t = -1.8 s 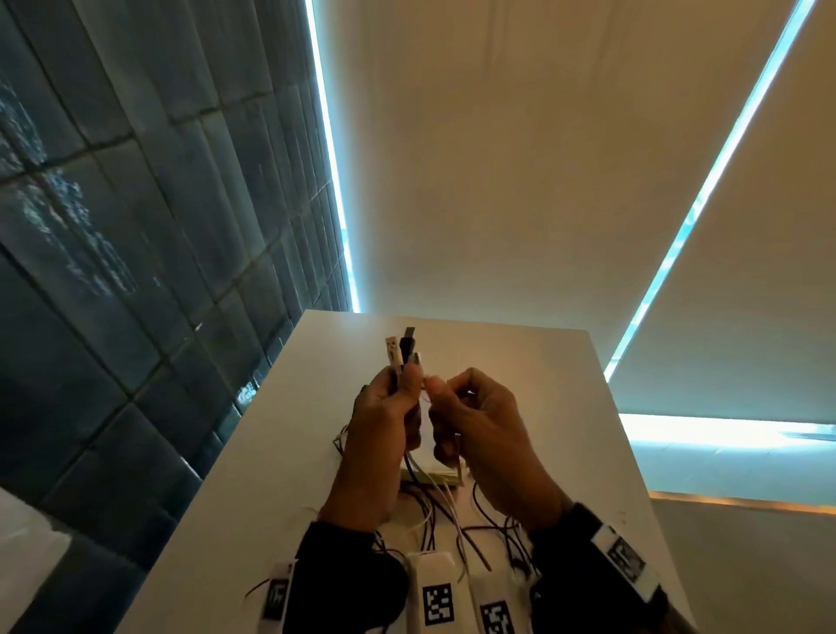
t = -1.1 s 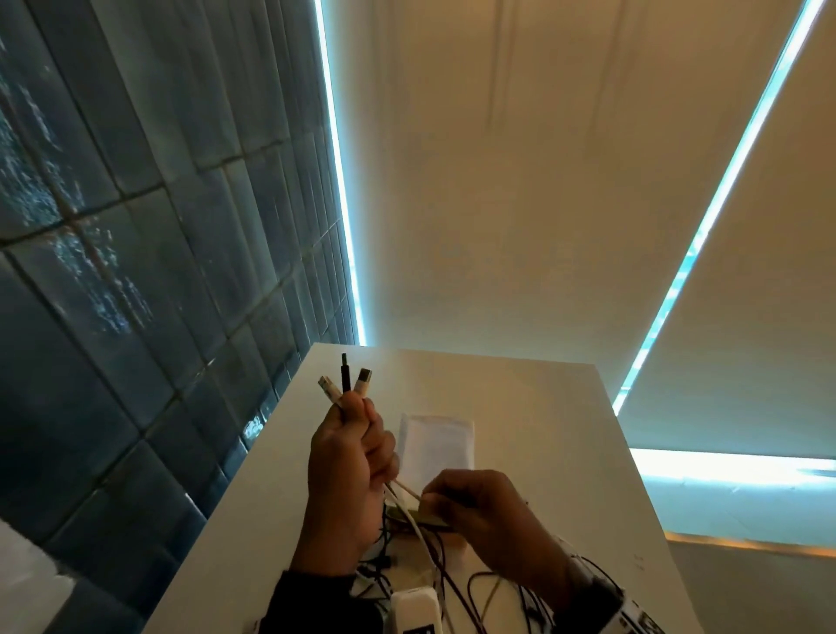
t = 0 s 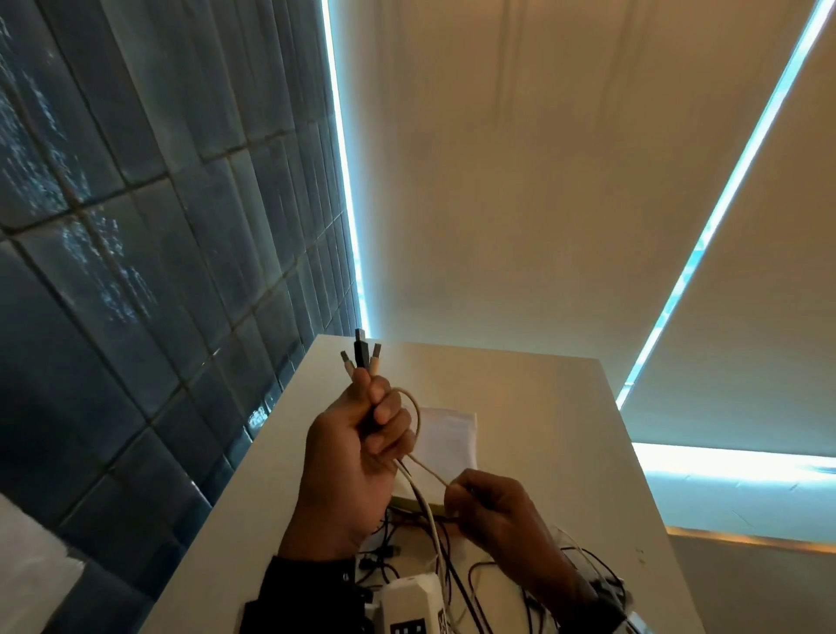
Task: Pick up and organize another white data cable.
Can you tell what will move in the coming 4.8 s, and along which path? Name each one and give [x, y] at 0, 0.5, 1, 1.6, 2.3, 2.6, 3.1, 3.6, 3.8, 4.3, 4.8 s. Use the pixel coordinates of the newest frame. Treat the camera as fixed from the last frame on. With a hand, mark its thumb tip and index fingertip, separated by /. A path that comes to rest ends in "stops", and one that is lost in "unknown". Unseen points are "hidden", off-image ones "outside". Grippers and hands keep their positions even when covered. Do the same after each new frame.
bunch of black and white cables: [358, 359] [345, 366] [391, 377] [350, 356] [363, 364] [348, 356] [364, 376] [354, 358] [346, 357] [341, 360] [362, 368]
white data cable: [417, 438] [405, 466] [428, 426] [406, 428] [405, 432] [403, 416] [424, 405] [411, 406] [402, 404] [392, 412] [400, 422]
left hand: [363, 368]/[378, 399] [353, 372]/[370, 398] [398, 386]/[419, 410] [357, 368]/[378, 399] [368, 371]/[389, 398] [352, 362]/[370, 393] [371, 383]/[391, 407] [360, 365]/[379, 396] [356, 365]/[375, 393] [348, 368]/[368, 401] [365, 378]/[387, 404]
right hand: [444, 488]/[445, 517] [469, 508]/[464, 533] [446, 446]/[443, 474] [482, 539]/[476, 563] [428, 477]/[430, 501] [451, 513]/[455, 537] [460, 423]/[460, 434] [439, 470]/[435, 494] [460, 499]/[459, 522] [474, 506]/[469, 525] [428, 421]/[418, 434]

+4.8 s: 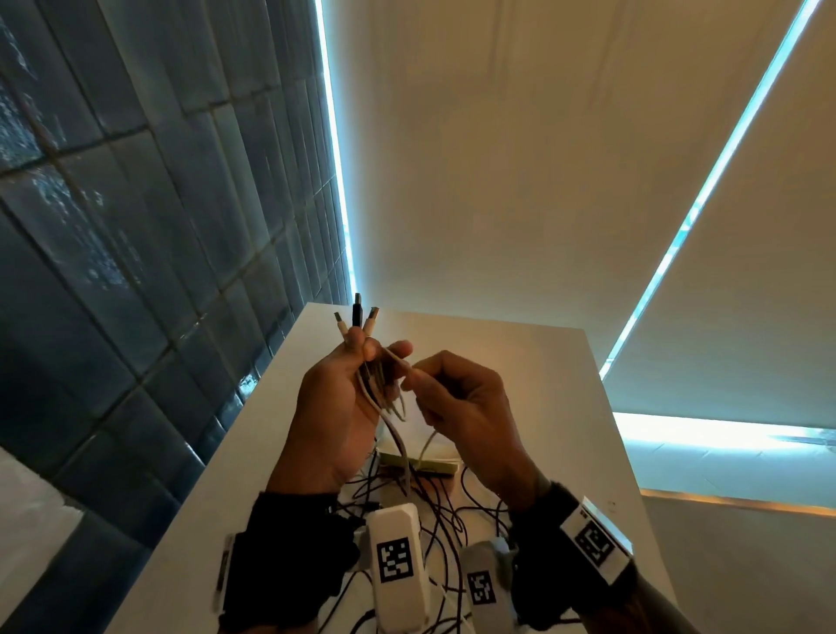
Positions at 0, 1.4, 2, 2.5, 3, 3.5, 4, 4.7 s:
bunch of black and white cables: [353, 322] [339, 320] [316, 303] [318, 310] [341, 322] [357, 308] [336, 314] [317, 327]
white data cable: [389, 373] [395, 356] [377, 354] [366, 364] [384, 381] [399, 365] [394, 368] [372, 371]
left hand: [355, 331]/[377, 355] [342, 327]/[364, 349] [317, 312]/[332, 342] [319, 317]/[335, 347] [341, 330]/[363, 350] [354, 319]/[371, 352] [334, 324]/[350, 350] [320, 332]/[335, 352]
right hand: [417, 372]/[407, 384] [427, 351]/[418, 359] [429, 450]/[426, 466] [444, 484]/[439, 503] [407, 378]/[398, 398] [414, 397]/[433, 421] [419, 439]/[430, 467] [471, 443]/[467, 459]

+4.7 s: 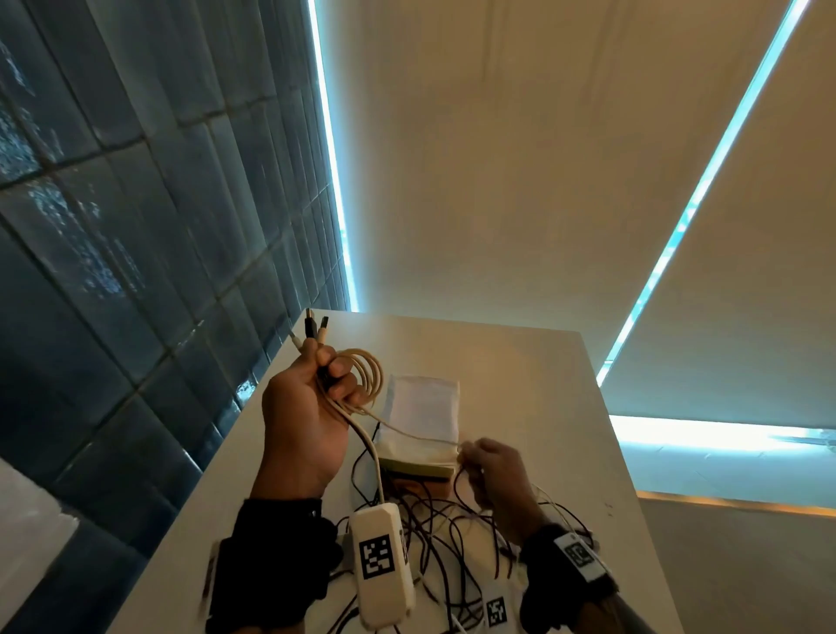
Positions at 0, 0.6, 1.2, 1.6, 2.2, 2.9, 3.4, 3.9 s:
bunch of black and white cables: [308, 333] [346, 318] [298, 308] [299, 308] [353, 325] [316, 313] [312, 319] [335, 323]
white data cable: [364, 376] [396, 359] [369, 352] [369, 358] [388, 371] [378, 358] [365, 370] [384, 374]
left hand: [312, 338]/[326, 357] [344, 325]/[365, 351] [305, 318]/[317, 343] [302, 321]/[317, 344] [359, 334]/[386, 354] [320, 326]/[334, 348] [313, 330]/[329, 355] [331, 331]/[351, 357]
right hand: [465, 446]/[460, 462] [400, 392]/[398, 411] [444, 467]/[443, 490] [449, 490]/[445, 513] [403, 393]/[397, 409] [438, 455]/[436, 477] [467, 448]/[464, 464] [389, 420]/[385, 434]

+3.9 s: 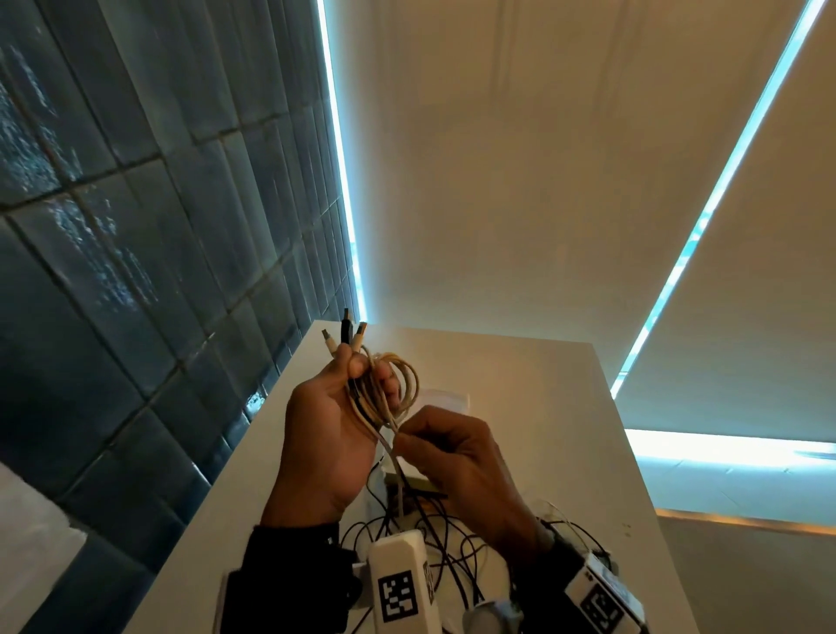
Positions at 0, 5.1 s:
bunch of black and white cables: [344, 336] [379, 305]
white data cable: [393, 388] [450, 437]
left hand: [340, 345]/[360, 371] [388, 325]/[405, 346]
right hand: [398, 435]/[395, 450] [537, 492]/[548, 540]

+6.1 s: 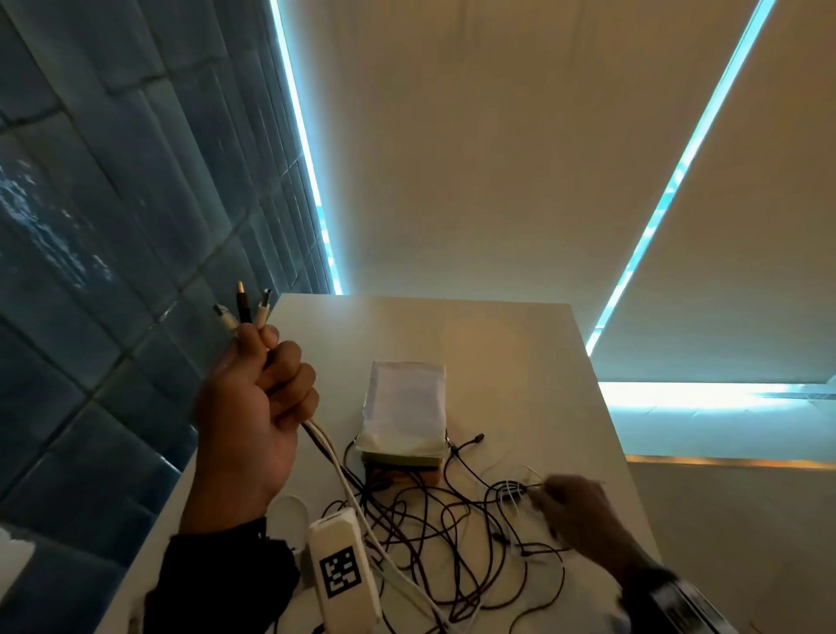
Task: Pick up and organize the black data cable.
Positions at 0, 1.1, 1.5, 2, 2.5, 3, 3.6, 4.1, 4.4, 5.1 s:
bunch of black and white cables: [242, 314] [353, 335] [372, 332] [295, 328] [280, 308] [299, 311] [298, 328] [307, 322] stops
white data cable: [325, 446] [400, 451] [401, 460] [380, 445] [353, 443] [376, 432] [389, 468] [376, 476] [373, 467] [382, 468]
black data cable: [533, 494] [467, 366] [395, 380] [385, 420] [388, 436] [393, 423] [404, 473] [388, 476] [386, 473] [394, 471]
left hand: [252, 321]/[272, 346] [381, 343]/[387, 367] [388, 347]/[409, 370] [319, 335]/[340, 355] [300, 327]/[320, 345] [314, 327]/[336, 345] [315, 341]/[337, 360] [320, 333]/[341, 355] [316, 334]/[337, 357] [332, 330]/[352, 350]
right hand: [533, 494]/[545, 521] [471, 378]/[462, 388] [408, 385]/[402, 398] [403, 422]/[401, 446] [429, 457]/[434, 480] [421, 430]/[389, 430] [504, 549]/[535, 602] [555, 480]/[540, 471] [545, 491]/[532, 472] [537, 481]/[546, 480]

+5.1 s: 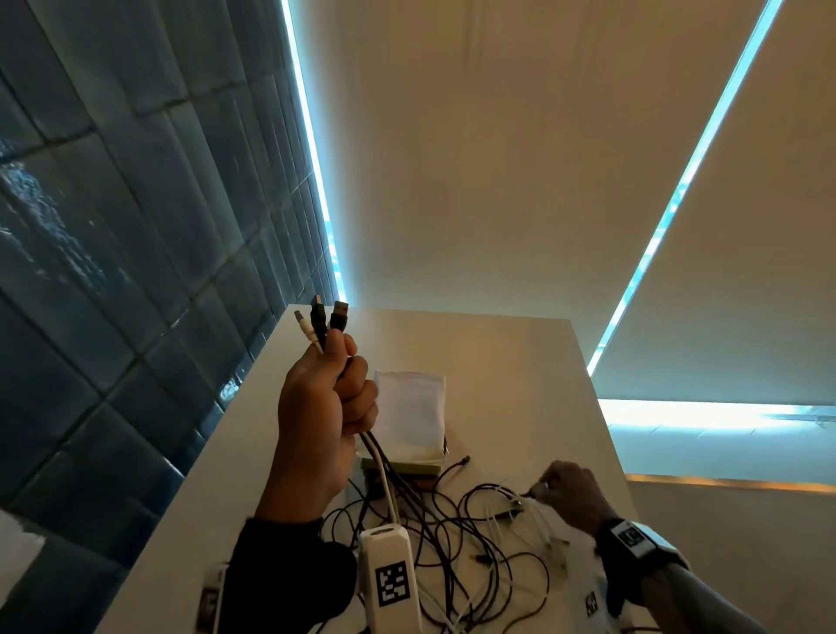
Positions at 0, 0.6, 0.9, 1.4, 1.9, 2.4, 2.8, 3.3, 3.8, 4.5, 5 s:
bunch of black and white cables: [316, 325] [362, 340] [342, 330] [344, 325] [309, 314] [309, 333] [302, 318] [295, 319] [318, 328] [308, 320] [288, 320]
white data cable: [379, 464] [392, 484] [388, 476] [391, 458] [363, 466] [354, 477] [356, 447] [344, 466] [346, 467] [356, 449] [341, 459]
black data cable: [391, 468] [403, 486] [399, 482] [380, 460] [373, 471] [344, 476] [368, 468] [360, 480] [361, 482] [377, 473] [357, 466]
black cable with large silver plug: [526, 497] [396, 375] [390, 383] [374, 411] [381, 455] [388, 367] [369, 444] [375, 464] [381, 402] [360, 414] [365, 445]
left hand: [335, 334]/[354, 352] [407, 360]/[410, 368] [379, 347]/[392, 364] [350, 339]/[381, 359] [323, 327]/[344, 366] [320, 341]/[344, 364] [300, 329]/[325, 361] [295, 333]/[322, 368] [320, 338]/[340, 371] [305, 330]/[326, 362] [292, 331]/[313, 367]
right hand: [533, 492]/[543, 490] [410, 387]/[402, 384] [418, 405]/[410, 419] [401, 424]/[404, 450] [423, 463]/[429, 486] [431, 380]/[425, 393] [397, 445]/[397, 461] [422, 471]/[427, 491] [421, 401]/[418, 413] [388, 444]/[389, 460] [432, 466]/[434, 486]

